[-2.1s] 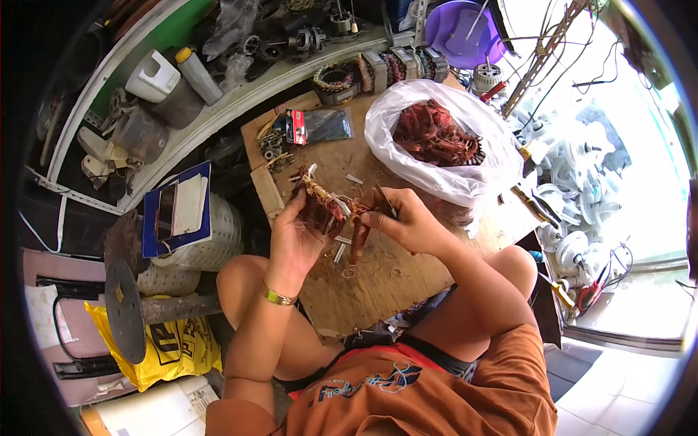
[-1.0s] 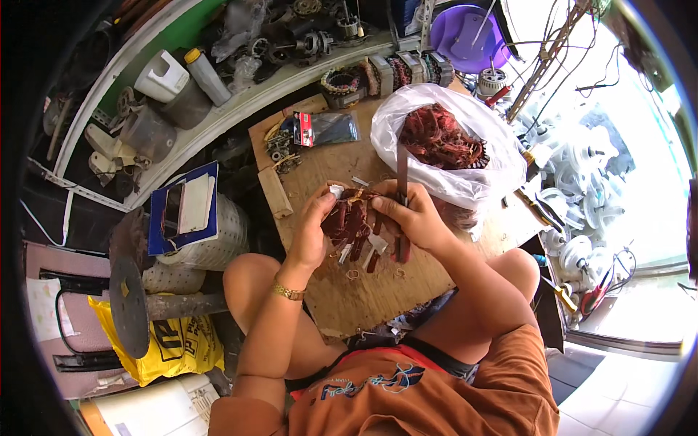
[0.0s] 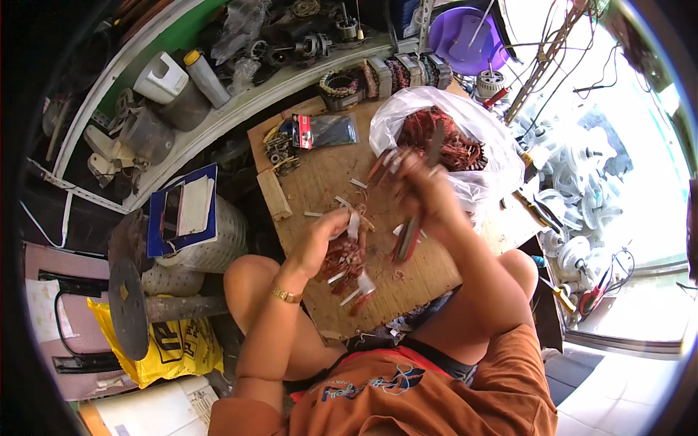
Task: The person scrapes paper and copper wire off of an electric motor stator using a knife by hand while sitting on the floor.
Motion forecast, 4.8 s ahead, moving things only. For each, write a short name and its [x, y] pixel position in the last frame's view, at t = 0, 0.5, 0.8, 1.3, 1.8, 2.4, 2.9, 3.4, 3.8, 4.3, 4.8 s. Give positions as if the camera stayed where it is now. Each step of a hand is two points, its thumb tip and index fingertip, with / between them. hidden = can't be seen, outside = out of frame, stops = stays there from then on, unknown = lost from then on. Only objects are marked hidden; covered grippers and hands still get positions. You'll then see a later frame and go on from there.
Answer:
utility knife with red handle: [420, 196] [426, 193] [411, 200] [424, 186] [393, 204] [461, 147] [385, 197] [397, 210] [406, 204] [395, 203] [390, 201]
copper stator winding bundle with paper insulation: [347, 257] [372, 225] [372, 225] [372, 225] [372, 225] [372, 225] [343, 220] [332, 207] [355, 231] [342, 207] [342, 207]
small clump of copper wire: [387, 171] [385, 192] [379, 199] [391, 180] [367, 200] [443, 155] hidden hidden hidden hidden hidden
left hand: [347, 214]/[361, 223] [355, 218]/[354, 195] [371, 208]/[364, 202] [327, 197]/[325, 201] [357, 201]/[353, 202] [333, 217]/[329, 205] [325, 205]/[326, 219] [319, 210]/[335, 200] [313, 214]/[338, 202] [318, 215]/[337, 187] [324, 198]/[332, 190]
right hand: [410, 157]/[402, 174] [397, 186]/[391, 197] [380, 200]/[381, 212] [393, 189]/[393, 195] [375, 211]/[376, 205] [446, 156]/[458, 153] [382, 211]/[386, 201] [390, 214]/[380, 198] [382, 230]/[380, 206] [369, 217]/[384, 197] [366, 219]/[376, 193]

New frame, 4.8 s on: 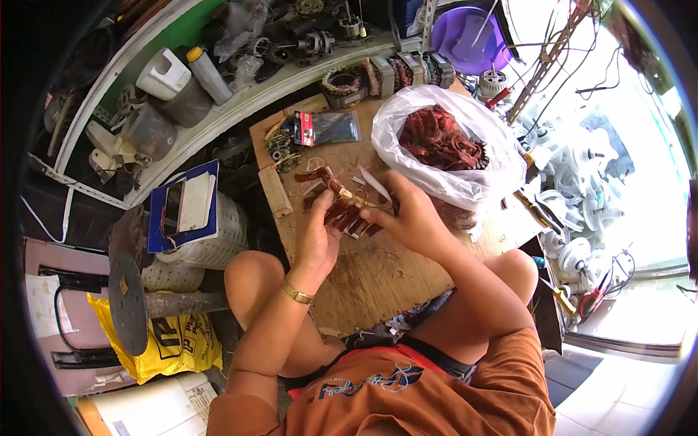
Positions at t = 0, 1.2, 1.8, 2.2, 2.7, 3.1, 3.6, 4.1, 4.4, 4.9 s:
utility knife with red handle: [390, 198] [361, 209] [361, 206] [392, 204] [397, 191] [385, 192] [387, 199] [500, 144] [486, 135] [403, 202]
copper stator winding bundle with paper insulation: [342, 204] [328, 197] [327, 196] [342, 200] [350, 211] [340, 208] [356, 214] [383, 216] stops
small bunch of copper wire strands: hidden hidden hidden hidden hidden hidden [341, 198] [466, 116] [453, 140] hidden
left hand: [325, 195]/[332, 187] [337, 205]/[341, 196] [333, 199]/[337, 187] [334, 191]/[339, 181] [316, 188]/[329, 185] [317, 193]/[325, 193] [356, 204]/[350, 189] [343, 206]/[336, 188] [345, 207]/[328, 185] [382, 226]/[372, 211]
right hand: [366, 217]/[376, 190] [353, 217]/[358, 196] [350, 212]/[355, 193] [362, 201]/[364, 186] [373, 207]/[377, 198] [363, 209]/[374, 193] [367, 201]/[369, 192] [473, 134]/[474, 130] [467, 136]/[483, 128] [400, 218]/[403, 200]

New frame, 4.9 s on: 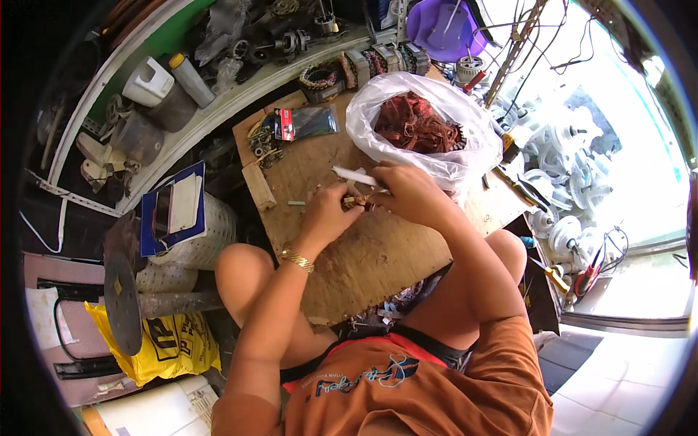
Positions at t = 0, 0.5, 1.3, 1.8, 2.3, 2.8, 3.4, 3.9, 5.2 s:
utility knife with red handle: [376, 183] [366, 190] [349, 194] [342, 200] [337, 192] [337, 189] [340, 185] [366, 189] [320, 189]
copper stator winding bundle with paper insulation: [358, 201] [323, 179] [313, 181] [312, 182] [313, 181] [311, 181] [319, 183] [314, 186] [299, 186]
left hand: [360, 210]/[350, 197] [313, 185]/[330, 175] [322, 193]/[318, 176] [325, 199]/[322, 181] [319, 195]/[320, 183] [318, 194]/[320, 179] [329, 189]/[331, 179] [298, 176]/[315, 176] [296, 192]/[307, 174]
right hand: [374, 199]/[377, 182] [344, 197]/[351, 179] [342, 202]/[343, 170] [334, 210]/[342, 186] [329, 202]/[346, 185] [331, 198]/[348, 181] [334, 186]/[345, 172] [359, 176]/[349, 169] [325, 196]/[320, 159]

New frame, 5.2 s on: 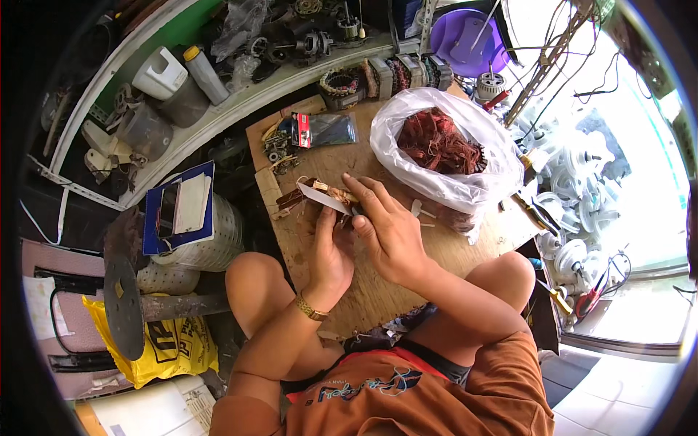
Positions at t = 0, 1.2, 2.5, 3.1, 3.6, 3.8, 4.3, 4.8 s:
utility knife with red handle: [351, 211] [350, 204] [424, 165] [411, 177] [419, 176] [422, 170] [421, 182] [427, 179]
copper stator winding bundle with paper insulation: [322, 201] [314, 200] [398, 142] [384, 152] [370, 170] [373, 172] [381, 183] [392, 177]
left hand: [321, 209]/[333, 190] [326, 205]/[323, 186] [180, 197]/[156, 201] [293, 169]/[286, 148] [376, 175]/[380, 163] [378, 182]/[381, 172] [370, 185]/[364, 183] [531, 366]/[505, 393]
right hand: [356, 219]/[353, 179] [348, 214]/[348, 193] [432, 151]/[417, 145] [416, 159]/[404, 148] [421, 160]/[400, 155] [403, 173]/[397, 171] [403, 171]/[398, 185] [407, 166]/[400, 179]

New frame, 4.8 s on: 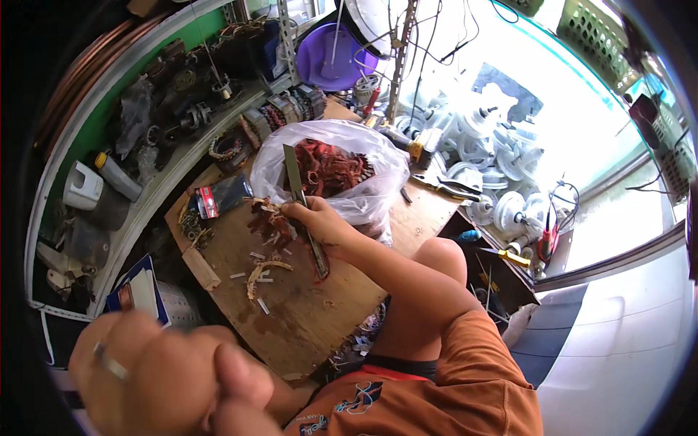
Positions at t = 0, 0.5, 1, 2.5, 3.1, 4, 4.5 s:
utility knife with red handle: [304, 210] [308, 217] [303, 208] [261, 246] [273, 240] [283, 232] [289, 226]
copper stator winding bundle with paper insulation: [273, 222] [275, 225] [266, 215] [232, 245] [246, 245] [246, 255] [225, 261]
left hand: [251, 369]/[214, 384] [166, 401]/[147, 415] [258, 268]/[249, 264] [241, 247]/[230, 233] [239, 241]/[243, 233] [228, 243]/[235, 233] [203, 237]/[211, 236]
right hand: [281, 208]/[281, 221] [285, 208]/[284, 218] [285, 206]/[281, 210] [260, 256]/[250, 233] [258, 246]/[262, 240] [268, 238]/[274, 244] [272, 242]/[285, 246]

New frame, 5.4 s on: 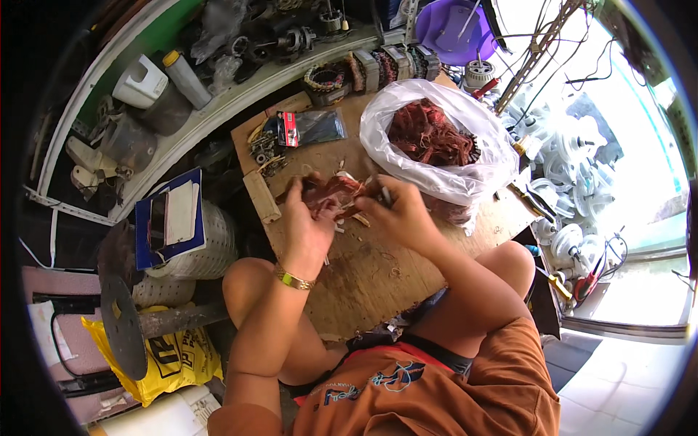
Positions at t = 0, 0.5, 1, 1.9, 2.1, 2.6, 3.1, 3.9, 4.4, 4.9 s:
utility knife with red handle: [385, 194] [399, 194] [426, 171] [389, 186] [390, 188] [401, 187] [405, 200] [491, 146] [516, 175] [530, 196]
copper stator winding bundle with paper insulation: [333, 196] [357, 200] [355, 184] [356, 200] [351, 201] [362, 187] [379, 172] [478, 132] [503, 165] [506, 205]
left hand: [296, 178]/[309, 176] [360, 193]/[369, 185] [340, 197]/[341, 199] [337, 177]/[355, 176] [354, 188]/[358, 181] [316, 175]/[310, 170] [380, 207]/[377, 200] outside outside unknown
right hand: [360, 207]/[371, 201] [377, 193]/[374, 207] [404, 172]/[403, 187] [366, 208]/[374, 202] [363, 207]/[369, 202] [368, 197]/[373, 186] [383, 182]/[387, 185] [475, 145]/[477, 133] [493, 169]/[492, 159] [516, 186]/[517, 173]

